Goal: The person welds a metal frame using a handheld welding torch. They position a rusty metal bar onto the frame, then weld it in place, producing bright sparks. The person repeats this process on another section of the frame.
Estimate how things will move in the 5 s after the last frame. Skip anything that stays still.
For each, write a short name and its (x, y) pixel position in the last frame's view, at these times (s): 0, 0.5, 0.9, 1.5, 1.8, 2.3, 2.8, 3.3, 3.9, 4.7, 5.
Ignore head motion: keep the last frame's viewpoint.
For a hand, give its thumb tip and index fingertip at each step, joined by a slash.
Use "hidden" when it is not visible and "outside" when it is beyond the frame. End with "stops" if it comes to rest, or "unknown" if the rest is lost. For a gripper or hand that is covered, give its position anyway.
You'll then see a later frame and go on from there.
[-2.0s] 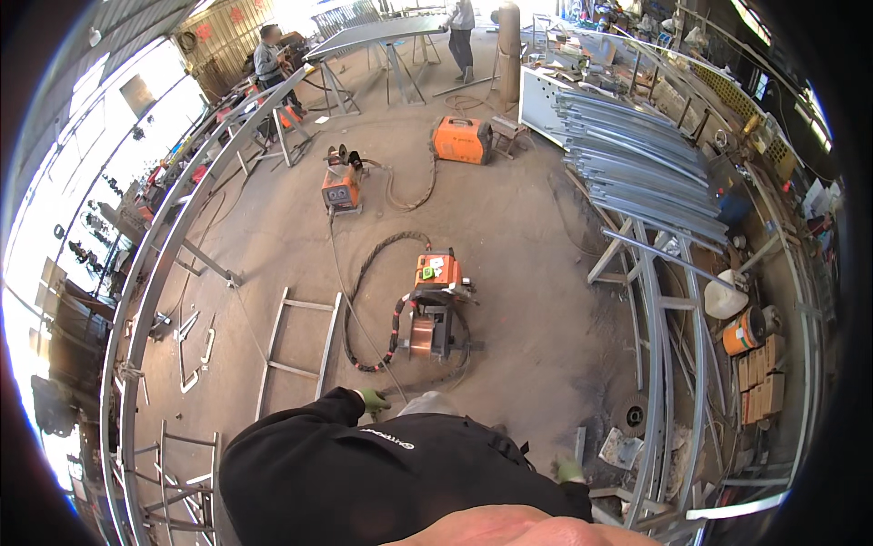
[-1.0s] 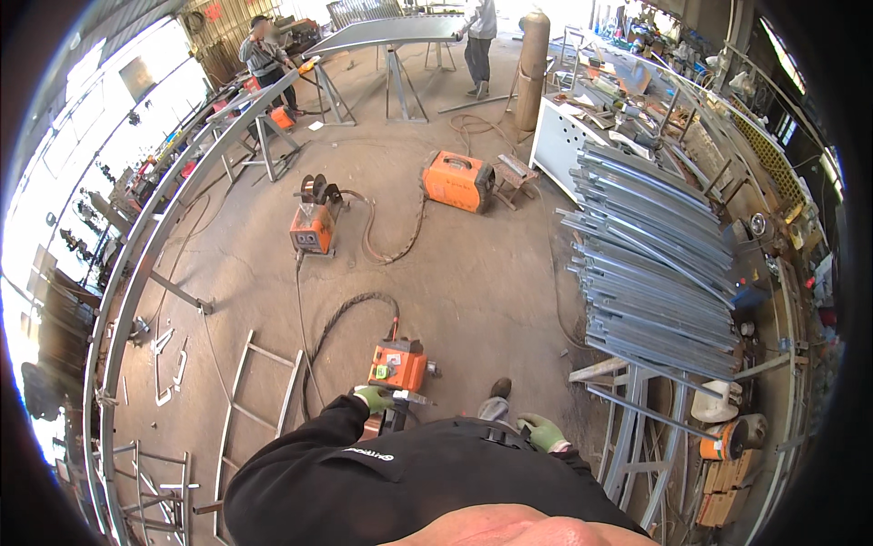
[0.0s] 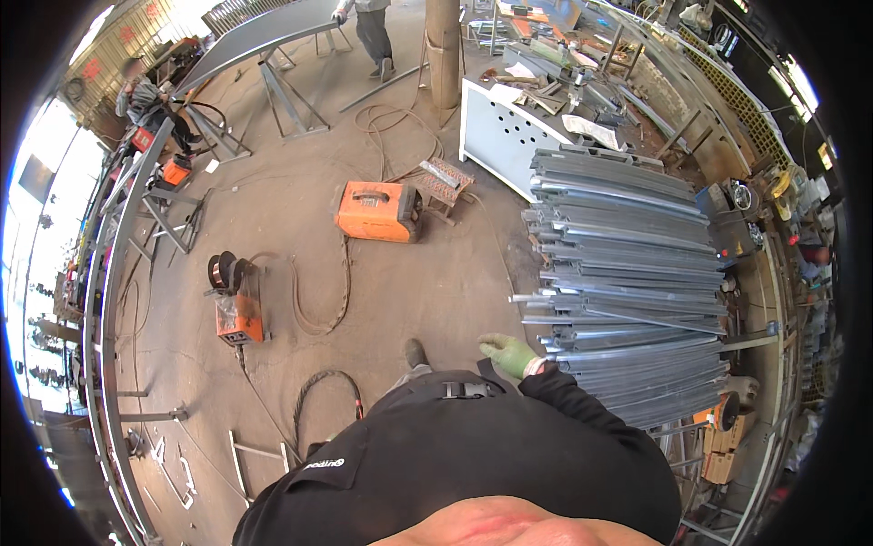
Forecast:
red-framed tinted glasses: hidden (489, 79) (489, 79) (489, 79) (466, 76) (361, 168) (315, 269) (320, 397) (442, 533) outside outside
left hand: (359, 434)/(352, 429) (340, 327)/(332, 328) (350, 321)/(342, 330) (367, 311)/(362, 328) (385, 303)/(378, 309) (359, 202)/(341, 191) (332, 279)/(320, 273) (350, 396)/(353, 401) (448, 517)/(451, 514) outside outside
right hand: (482, 352)/(481, 344) (476, 198)/(477, 197) (470, 106)/(478, 107) (471, 98)/(485, 100) (464, 85)/(470, 86) (373, 171)/(371, 176) (315, 254)/(323, 253) (297, 390)/(304, 396) (411, 518)/(413, 518) outside outside

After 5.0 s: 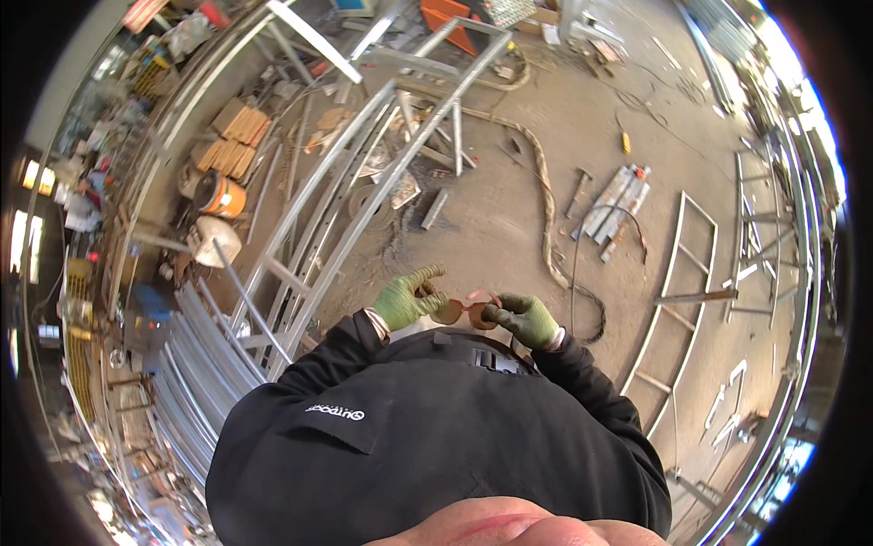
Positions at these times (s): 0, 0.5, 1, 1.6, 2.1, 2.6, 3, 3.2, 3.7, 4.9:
red-framed tinted glasses: (465, 313) (532, 201) (615, 105) (673, 54) (665, 29) hidden hidden hidden hidden hidden
left hand: (441, 297)/(440, 281) (513, 191)/(515, 190) (590, 90)/(596, 80) (655, 14)/(659, 14) outside (680, 1)/(686, 2) (714, 29)/(722, 33) (725, 39)/(733, 42) (688, 131)/(690, 134) (709, 189)/(707, 196)
right hand: (490, 312)/(484, 308) (561, 215)/(558, 214) (644, 142)/(641, 135) (715, 70)/(708, 69) (702, 24)/(701, 27) (726, 45)/(730, 50) (759, 91)/(765, 95) (769, 110)/(777, 117) (695, 232)/(695, 237) (625, 225)/(621, 221)

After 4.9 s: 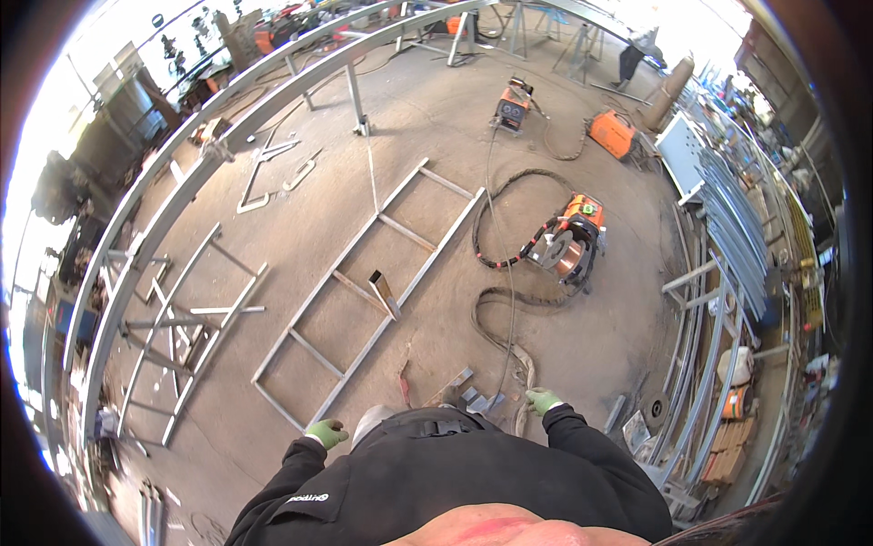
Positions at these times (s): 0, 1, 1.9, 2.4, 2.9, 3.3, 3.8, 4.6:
left hand: (347, 435)/(339, 426) (300, 376)/(303, 369) (281, 389)/(283, 382) (262, 395)/(263, 388) (274, 385)/(273, 376) (280, 374)/(281, 361) (270, 371)/(272, 356) (293, 340)/(295, 330)
right hand: (525, 391)/(524, 396) (441, 484)/(439, 484) (406, 506)/(405, 508) (397, 482)/(396, 485) (419, 483)/(415, 483) (424, 472)/(417, 474) stops

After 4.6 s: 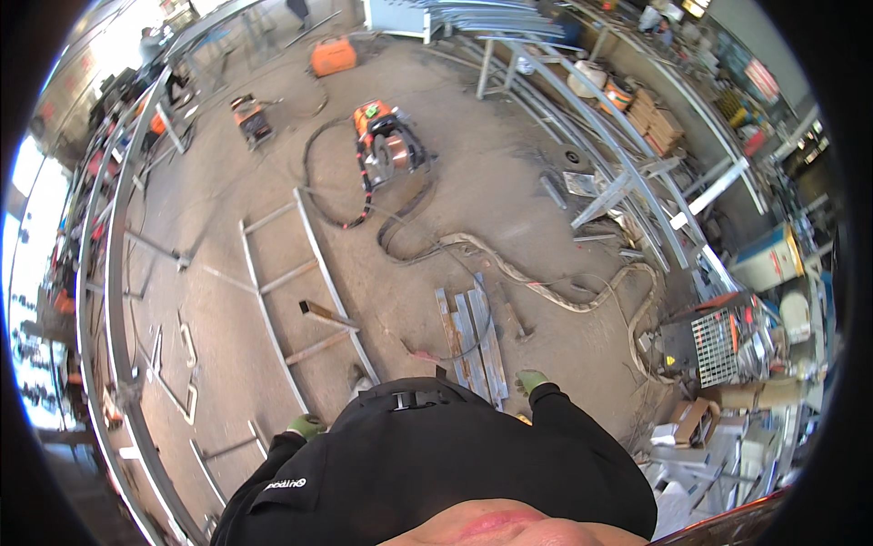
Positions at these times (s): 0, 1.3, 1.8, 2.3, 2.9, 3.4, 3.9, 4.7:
left hand: (326, 427)/(318, 421) (311, 397)/(307, 389) (316, 408)/(309, 399) (303, 404)/(301, 396) (294, 383)/(293, 373) (293, 389)/(291, 379) (297, 395)/(295, 385) (299, 384)/(297, 374)
right hand: (514, 373)/(513, 377) (489, 411)/(489, 420) (494, 406)/(494, 412) (465, 398)/(464, 402) (471, 430)/(474, 425) (467, 406)/(464, 410) (474, 421)/(473, 421) (465, 440)/(464, 442)

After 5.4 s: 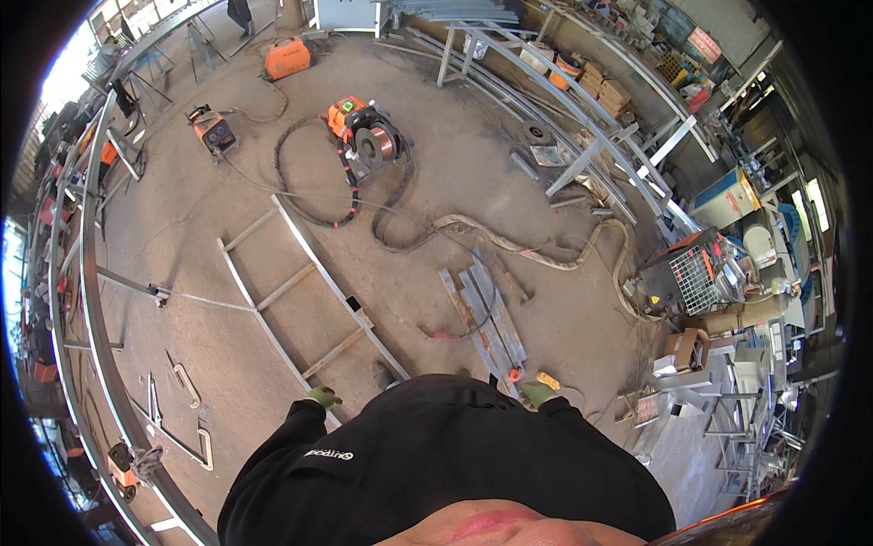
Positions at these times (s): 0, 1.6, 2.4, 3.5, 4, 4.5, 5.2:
red-handled welding torch: (438, 334) (438, 334) (438, 334) (438, 334) (423, 318) (411, 311) (415, 312)
left hand: (341, 402)/(334, 393) (348, 407)/(339, 398) (407, 394)/(402, 388) (403, 359)/(398, 351) (364, 350)/(344, 338) (364, 325)/(330, 306) (432, 376)/(426, 369)
right hand: (519, 385)/(517, 389) (488, 369)/(485, 372) (498, 358)/(496, 361) (447, 348)/(450, 338) (432, 323)/(432, 313) (422, 310)/(424, 312) (423, 307)/(431, 311)

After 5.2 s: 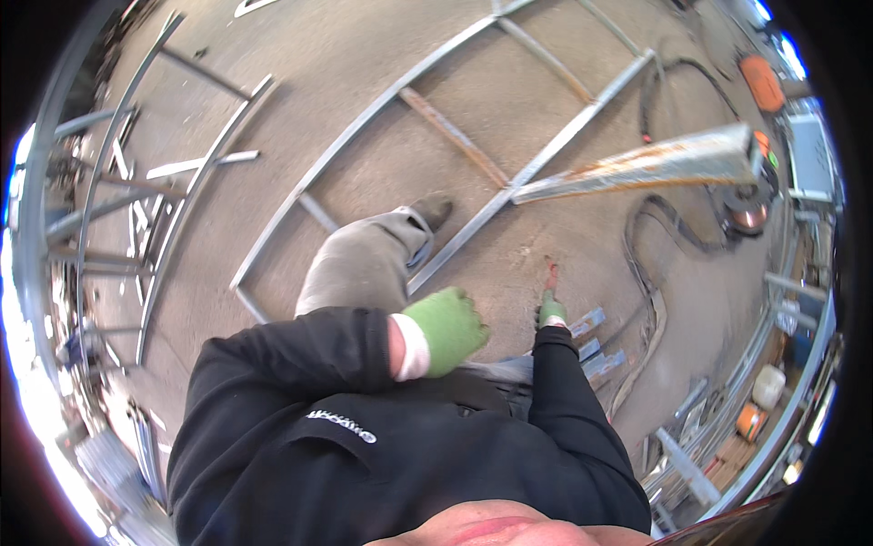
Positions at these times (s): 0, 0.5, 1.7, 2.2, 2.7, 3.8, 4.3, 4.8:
red-handled welding torch: (551, 280) (556, 275) (539, 273) (545, 291) (532, 330) (563, 307) (536, 263) (524, 245)
left hand: (460, 351)/(475, 334) (485, 371)/(488, 361) (439, 306)/(453, 283) (463, 285)/(487, 262) (506, 291)/(499, 276) (524, 212)/(543, 158) (590, 174)/(608, 146) (628, 206)/(650, 146)
right hand: (548, 287)/(539, 299) (558, 283)/(551, 306) (526, 279)/(534, 268) (533, 286)/(529, 289) (517, 327)/(510, 317) (545, 305)/(538, 298) (516, 266)/(505, 261) (507, 251)/(494, 248)

